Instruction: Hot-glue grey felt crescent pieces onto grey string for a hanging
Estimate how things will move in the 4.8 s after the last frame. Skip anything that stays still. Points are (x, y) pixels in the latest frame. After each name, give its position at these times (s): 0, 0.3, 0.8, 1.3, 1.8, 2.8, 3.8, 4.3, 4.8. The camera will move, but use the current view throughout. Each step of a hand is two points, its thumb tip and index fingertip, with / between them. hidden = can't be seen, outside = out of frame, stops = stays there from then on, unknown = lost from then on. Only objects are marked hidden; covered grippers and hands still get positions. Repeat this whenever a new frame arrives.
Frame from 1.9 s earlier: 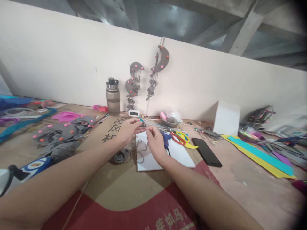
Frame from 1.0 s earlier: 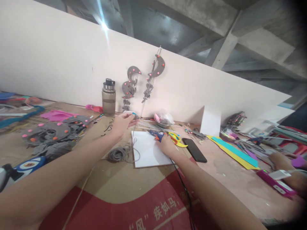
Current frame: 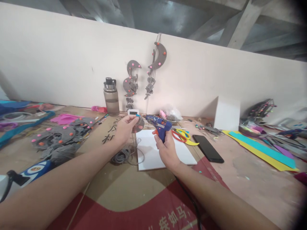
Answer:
blue hot glue gun: (161, 125) (160, 125) (159, 126) (159, 126) (158, 127) (158, 127) (159, 127) (163, 126) (164, 131)

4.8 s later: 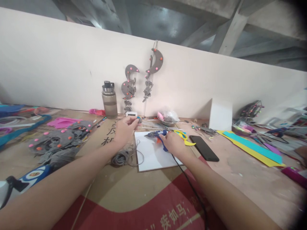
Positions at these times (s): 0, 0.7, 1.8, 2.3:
blue hot glue gun: (163, 132) (164, 139) stops
grey felt crescent with teal bead: (138, 121) (140, 124) (141, 129) (141, 129)
left hand: (141, 119)/(139, 120) (139, 122)/(140, 123) (144, 124)/(143, 125) (146, 125)/(144, 126)

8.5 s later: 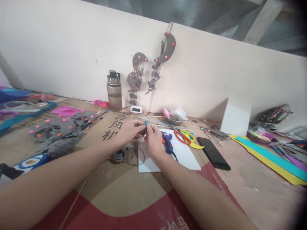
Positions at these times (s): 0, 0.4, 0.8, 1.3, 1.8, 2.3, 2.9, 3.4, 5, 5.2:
grey felt crescent with teal bead: (143, 129) (143, 128) (143, 127) (142, 129) (143, 127) (144, 126) (144, 126) (145, 125) (136, 120) (128, 118)
left hand: (148, 127)/(146, 128) (148, 125)/(146, 126) (148, 124)/(146, 126) (147, 126)/(142, 124) (146, 130)/(143, 126) (145, 129)/(143, 124) (145, 128)/(144, 124) (146, 126)/(145, 125) (139, 111)/(136, 115) (128, 107)/(126, 109)

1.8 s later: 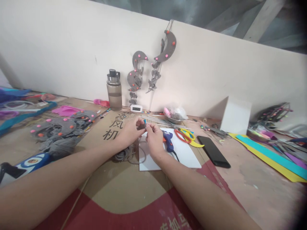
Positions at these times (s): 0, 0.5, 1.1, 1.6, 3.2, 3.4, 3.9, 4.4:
blue hot glue gun: (168, 137) (168, 137) (168, 137) (168, 137) (168, 137) (168, 137) (162, 139) (168, 119)
grey felt crescent with teal bead: (143, 126) (144, 125) (145, 125) (145, 124) (136, 119) (129, 117) (125, 110) (132, 112)
grey string: (140, 148) (140, 148) (140, 148) (140, 148) (140, 147) (137, 144) (127, 160) (125, 158)
left hand: (146, 129)/(143, 125) (146, 128)/(144, 123) (145, 127)/(144, 123) (147, 125)/(145, 124) (139, 111)/(137, 114) (128, 106)/(127, 108) (125, 101)/(122, 104) (135, 105)/(134, 110)

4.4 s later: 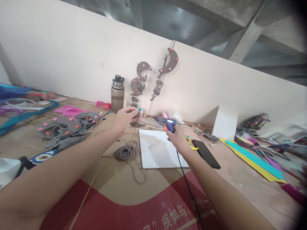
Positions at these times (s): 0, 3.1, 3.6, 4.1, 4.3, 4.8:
blue hot glue gun: (168, 123) (156, 121) (156, 121) (156, 121) (158, 120) (162, 135)
left hand: (140, 109)/(139, 113) (142, 113)/(139, 114) (143, 113)/(140, 114) (143, 113)/(140, 114) (142, 112)/(139, 113) (145, 113)/(143, 115)
right hand: (167, 129)/(168, 126) (152, 129)/(154, 124) unknown

